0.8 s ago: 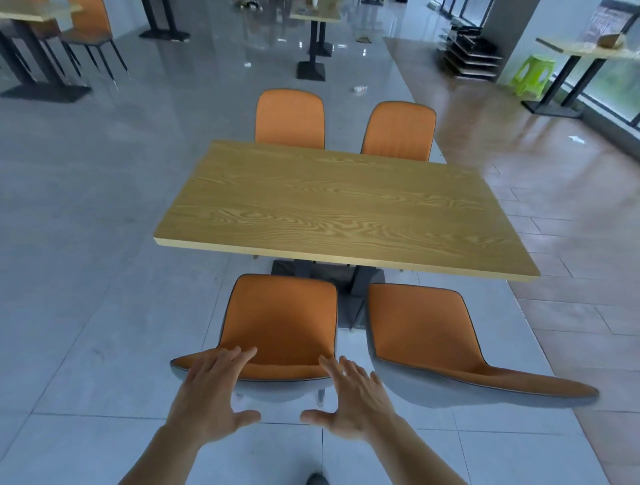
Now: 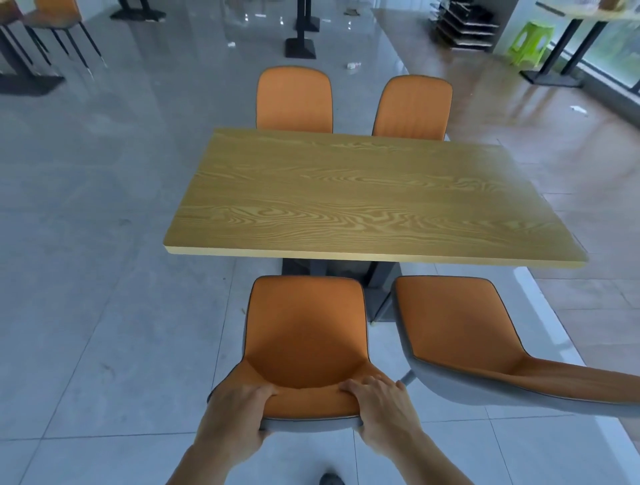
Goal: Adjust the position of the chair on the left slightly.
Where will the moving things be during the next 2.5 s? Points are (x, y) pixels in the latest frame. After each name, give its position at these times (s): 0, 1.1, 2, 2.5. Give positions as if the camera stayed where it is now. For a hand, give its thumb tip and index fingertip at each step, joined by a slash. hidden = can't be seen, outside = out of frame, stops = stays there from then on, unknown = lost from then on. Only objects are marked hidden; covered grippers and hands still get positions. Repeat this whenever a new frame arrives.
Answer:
orange padded chair with grey back: (305, 352) (283, 349) (289, 354) (290, 355)
left hand: (276, 425)/(282, 390) (244, 440)/(252, 403) (256, 428)/(264, 387) (257, 422)/(267, 381)
right hand: (357, 415)/(341, 379) (341, 407)/(325, 382) stops

